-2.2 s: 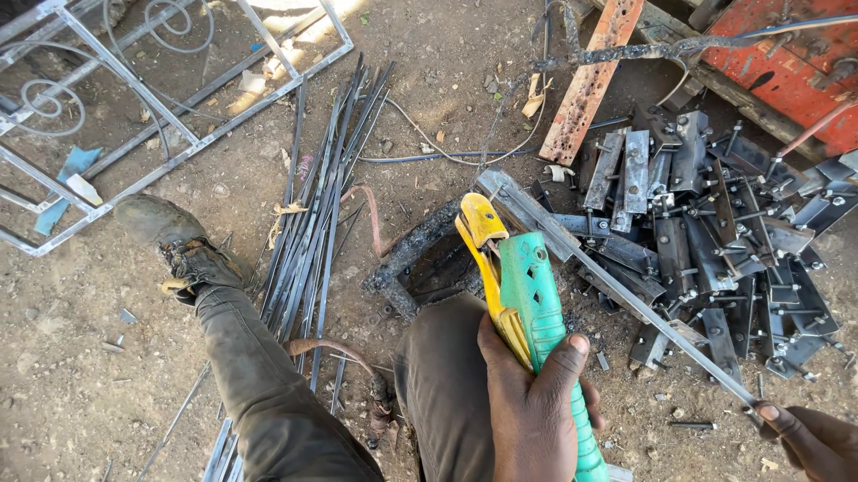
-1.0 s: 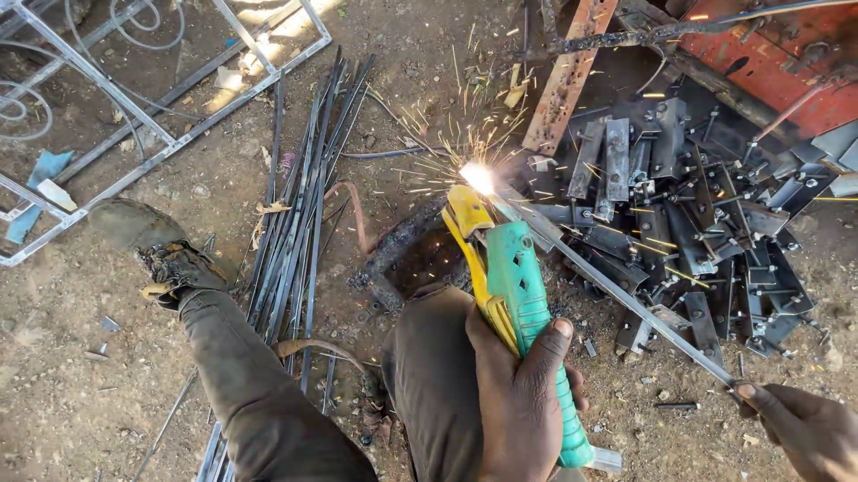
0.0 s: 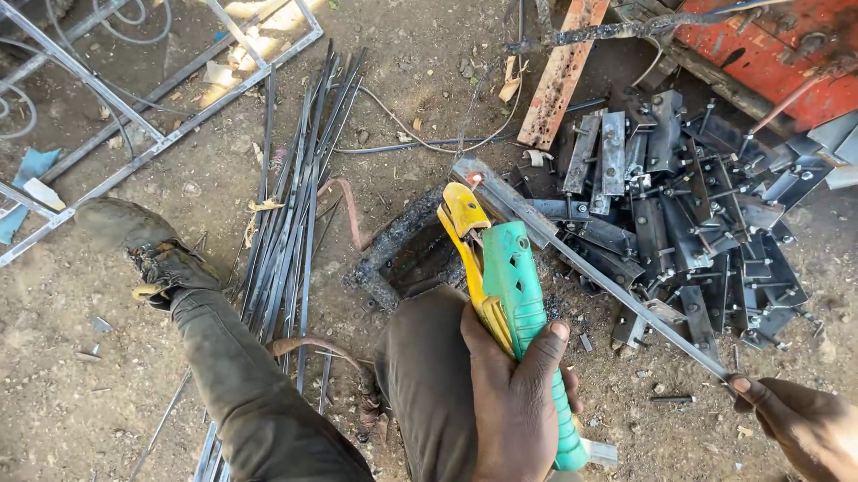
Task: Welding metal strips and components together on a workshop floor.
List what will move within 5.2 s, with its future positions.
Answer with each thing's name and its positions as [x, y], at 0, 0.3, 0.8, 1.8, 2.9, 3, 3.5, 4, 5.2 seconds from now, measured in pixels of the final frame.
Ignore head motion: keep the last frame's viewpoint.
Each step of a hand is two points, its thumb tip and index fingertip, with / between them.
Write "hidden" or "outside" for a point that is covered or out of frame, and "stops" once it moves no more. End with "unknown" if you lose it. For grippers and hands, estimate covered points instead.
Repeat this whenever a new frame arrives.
green and yellow electrode holder: [509, 303] [512, 301] [507, 310] [548, 335] [553, 335] [564, 338] [584, 314] [589, 304] [551, 324]
long thin metal strip: [605, 281] [606, 281] [600, 274] [594, 267] [592, 266] [592, 268] [598, 258] stops
left hand: [556, 323]/[506, 295] [556, 320]/[508, 292] [556, 343]/[492, 298] [592, 374]/[507, 319] [598, 367]/[533, 326] [606, 374]/[529, 323] [616, 371]/[512, 309] [615, 369]/[532, 286] [604, 372]/[509, 299]
right hand: [733, 386]/[745, 401] [744, 386]/[746, 408] [745, 383]/[750, 410] [746, 380]/[745, 387] [732, 375]/[740, 393] [726, 381]/[734, 385] [728, 360]/[737, 380] [721, 357]/[734, 384] [740, 363]/[752, 390]

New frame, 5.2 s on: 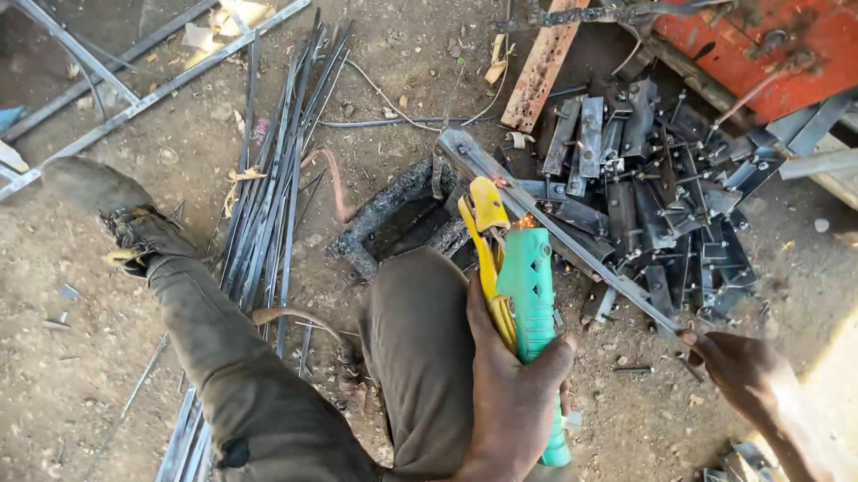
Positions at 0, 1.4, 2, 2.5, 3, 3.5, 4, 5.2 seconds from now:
green and yellow electrode holder: [520, 297] [526, 301] [518, 297] [518, 296] [516, 295] [545, 289] [561, 289] [552, 281]
left hand: [569, 343]/[480, 273] [567, 342]/[489, 272] [563, 342]/[481, 274] [561, 339]/[477, 277] [560, 337]/[477, 273] [572, 341]/[482, 261] [578, 351]/[506, 265] [577, 338]/[497, 270]
right hand: [690, 340]/[698, 365] [689, 341]/[690, 359] [685, 338]/[692, 365] [683, 343]/[690, 367] [678, 343]/[684, 368] [677, 343]/[684, 370] [668, 343]/[674, 370] [666, 343]/[670, 367]

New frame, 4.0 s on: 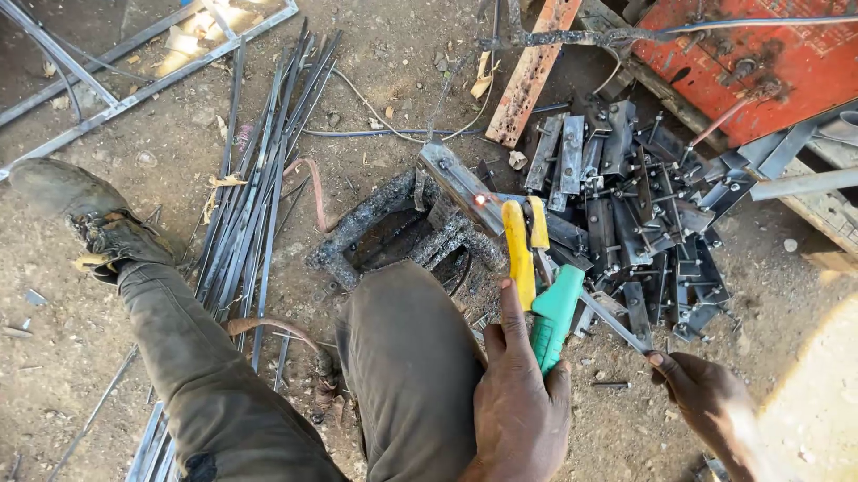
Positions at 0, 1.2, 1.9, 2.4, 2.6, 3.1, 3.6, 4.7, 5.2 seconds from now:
green and yellow electrode holder: [547, 305] [539, 297] [511, 296] [509, 299] [512, 298] [527, 292] stops
long thin metal strip: [544, 258] [540, 255] [537, 256] [528, 255] [525, 252] [530, 254] [531, 258] [541, 268] [539, 269]
left hand: [564, 368]/[493, 281] [563, 354]/[485, 286] [543, 315]/[479, 265] [545, 319]/[472, 265] [546, 319]/[473, 269] [547, 335]/[471, 275] [554, 363]/[487, 280] [550, 362]/[485, 282] [545, 361]/[481, 283]
right hand: [653, 358]/[659, 385] [651, 359]/[655, 382] [643, 358]/[648, 378] [644, 354]/[642, 377] [636, 352]/[635, 373] [638, 349]/[637, 366] [634, 354]/[640, 380] [633, 356]/[635, 381] [633, 360]/[632, 377]

